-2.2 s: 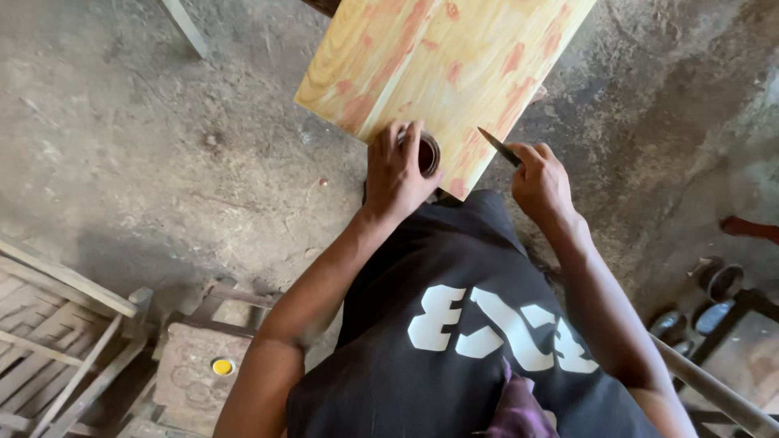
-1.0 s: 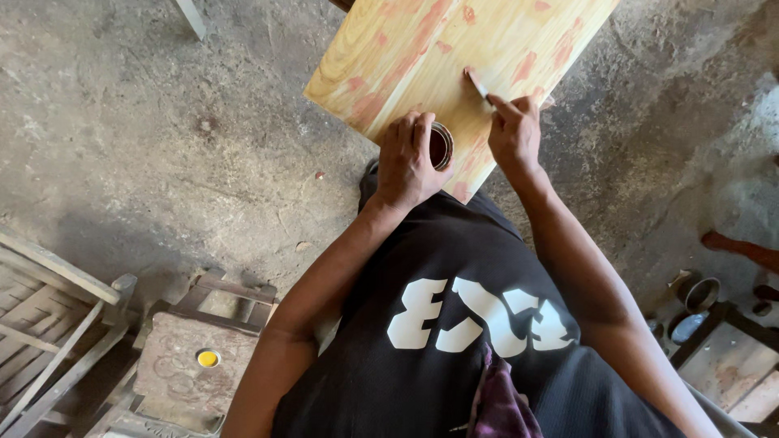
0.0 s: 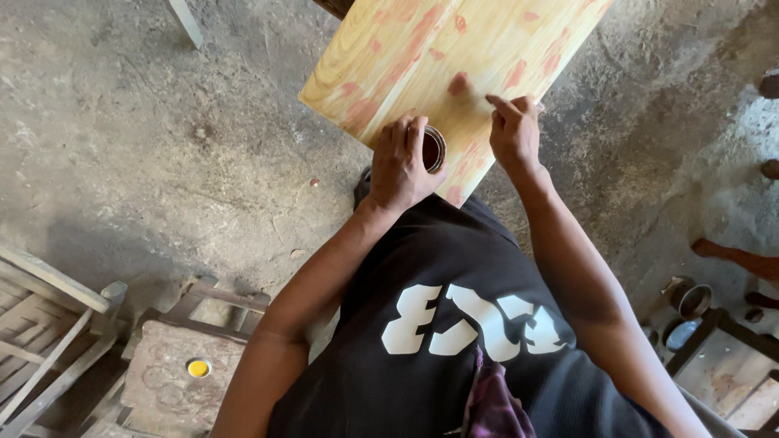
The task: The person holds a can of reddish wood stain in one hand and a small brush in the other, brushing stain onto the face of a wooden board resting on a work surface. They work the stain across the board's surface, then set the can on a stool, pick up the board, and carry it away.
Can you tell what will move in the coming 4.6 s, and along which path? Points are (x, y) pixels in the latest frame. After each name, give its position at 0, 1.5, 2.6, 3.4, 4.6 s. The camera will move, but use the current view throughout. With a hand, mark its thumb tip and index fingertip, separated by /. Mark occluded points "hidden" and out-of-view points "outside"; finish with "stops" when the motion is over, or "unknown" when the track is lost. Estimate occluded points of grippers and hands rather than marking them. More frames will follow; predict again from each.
small can of wood stain: (428, 150) (421, 142) (438, 156) (542, 31) outside
small paintbrush: (482, 96) (399, 107) (630, 170) (730, 89) outside
left hand: (442, 157)/(424, 116) (442, 159)/(433, 117) (461, 167)/(409, 136) (562, 39)/(517, 5) outside
right hand: (487, 106)/(474, 92) (429, 119)/(415, 106) (637, 189)/(640, 174) (738, 106)/(738, 96) outside

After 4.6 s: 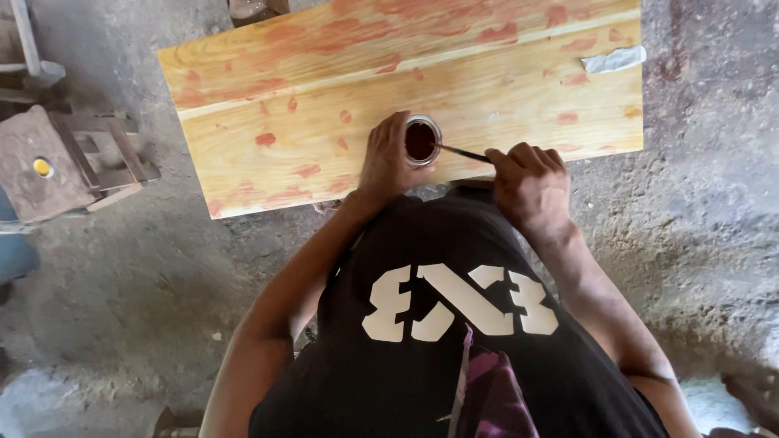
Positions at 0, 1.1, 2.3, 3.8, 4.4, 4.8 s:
small can of wood stain: (420, 140) (402, 119) stops
small paintbrush: (466, 153) (489, 95) (502, 94) (453, 110) (532, 112) (493, 117)
left hand: (430, 164)/(409, 110) (423, 124)/(406, 98) (423, 120)/(406, 100) stops
right hand: (507, 164)/(492, 154) (506, 115)/(498, 91) (503, 121)/(498, 100) (465, 109)/(453, 92) (542, 125)/(540, 108) (505, 133)/(502, 115)

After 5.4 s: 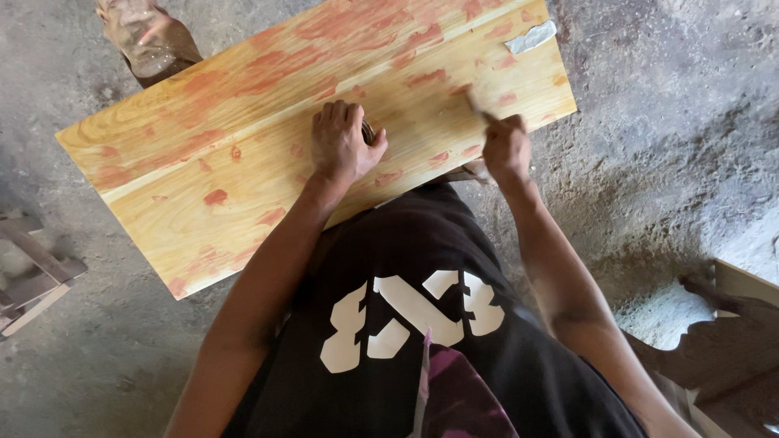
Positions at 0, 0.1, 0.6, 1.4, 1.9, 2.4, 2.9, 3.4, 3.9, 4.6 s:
small paintbrush: (478, 109) (478, 122) (515, 102) (456, 141) (514, 63) (505, 32) outside outside outside outside
left hand: (384, 127)/(363, 113) (384, 127)/(363, 113) (383, 127)/(362, 113) (384, 127)/(363, 112) (376, 115)/(351, 106) (366, 118)/(347, 114) stops
right hand: (499, 114)/(486, 102) (485, 121)/(474, 108) (521, 112)/(517, 99) (470, 157)/(464, 144) (526, 81)/(521, 66) (513, 44)/(496, 27) outside (479, 7)/outside (454, 7)/outside outside

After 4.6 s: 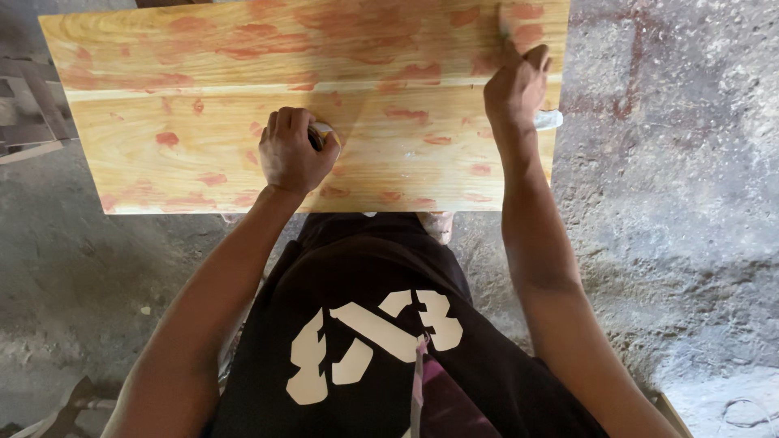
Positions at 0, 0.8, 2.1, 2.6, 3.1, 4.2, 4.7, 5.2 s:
small can of wood stain: (315, 137) (316, 136) (298, 149) (273, 198) (226, 150) (230, 149) (231, 150) (237, 150)
small paintbrush: (505, 28) (570, 8) (360, 198) (276, 196) (347, 127) (318, 96) (342, 107) (370, 135)
left hand: (331, 132)/(314, 121) (331, 131)/(315, 122) (318, 178)/(277, 116) (287, 214)/(256, 172) (263, 180)/(206, 113) (255, 156)/(229, 121) stops
right hand: (529, 51)/(518, 6) (570, 16)/outside (376, 229)/(371, 211) (279, 208)/(279, 196) (364, 154)/(357, 138) (325, 113)/(318, 88) (344, 113)/(337, 104) (378, 149)/(375, 132)

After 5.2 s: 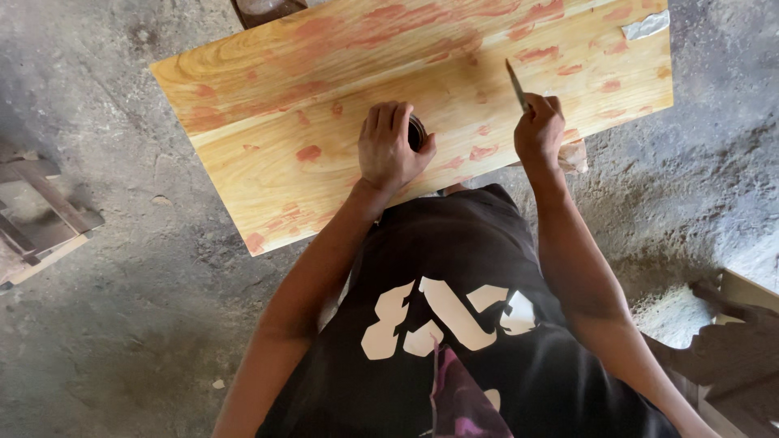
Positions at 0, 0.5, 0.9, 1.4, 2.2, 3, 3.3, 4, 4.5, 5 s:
small can of wood stain: (410, 134) (409, 131) (402, 138) (356, 225) (220, 292) (27, 287) outside (125, 79) (176, 89) (173, 86)
small paintbrush: (516, 85) (532, 77) (501, 146) (484, 190) (420, 187) (307, 173) (273, 119) (275, 97) (274, 126) (255, 119)
left hand: (429, 135)/(411, 107) (429, 133)/(410, 105) (419, 160)/(403, 102) (371, 232)/(331, 204) (249, 291)/(171, 291) (51, 286)/outside (14, 213)/outside (133, 112)/(125, 40) (181, 122)/(180, 53) (178, 116)/(171, 47)
right hand: (528, 95)/(521, 80) (528, 92)/(520, 72) (514, 164)/(511, 153) (494, 204)/(494, 194) (431, 203)/(432, 193) (326, 190)/(318, 177) (290, 142)/(287, 130) (276, 132)/(272, 114) (281, 147)/(275, 130) (284, 136)/(275, 119)

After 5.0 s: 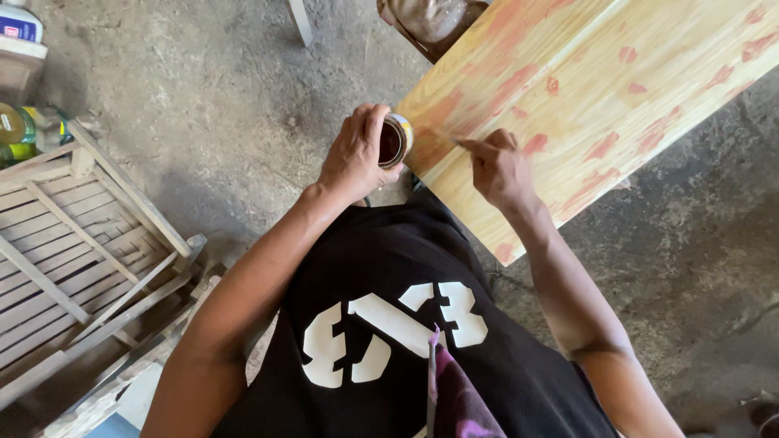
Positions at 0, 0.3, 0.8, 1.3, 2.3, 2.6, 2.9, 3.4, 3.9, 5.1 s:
small can of wood stain: (391, 141) (389, 140) (389, 140) (417, 151) (425, 154) (425, 155) (426, 155) (425, 157) (421, 155) (417, 153)
small paintbrush: (453, 139) (474, 93) (480, 131) (545, 65) (523, 15) outside outside (537, 62) (546, 74) (533, 96)
left hand: (396, 166)/(386, 107) (395, 167)/(384, 108) (394, 168)/(383, 106) (414, 177)/(420, 119) (424, 188)/(432, 120) (424, 187)/(433, 120) (423, 189)/(432, 121) (423, 183)/(432, 122) (420, 179)/(428, 123) (418, 178)/(427, 121)
right hand: (486, 142)/(472, 130) (497, 119)/(486, 104) (491, 143)/(479, 132) (555, 88)/(550, 73) (538, 18)/(520, 7) outside (543, 18)/(525, 1) (554, 80)/(539, 73) (579, 88)/(561, 72) (551, 102)/(538, 88)

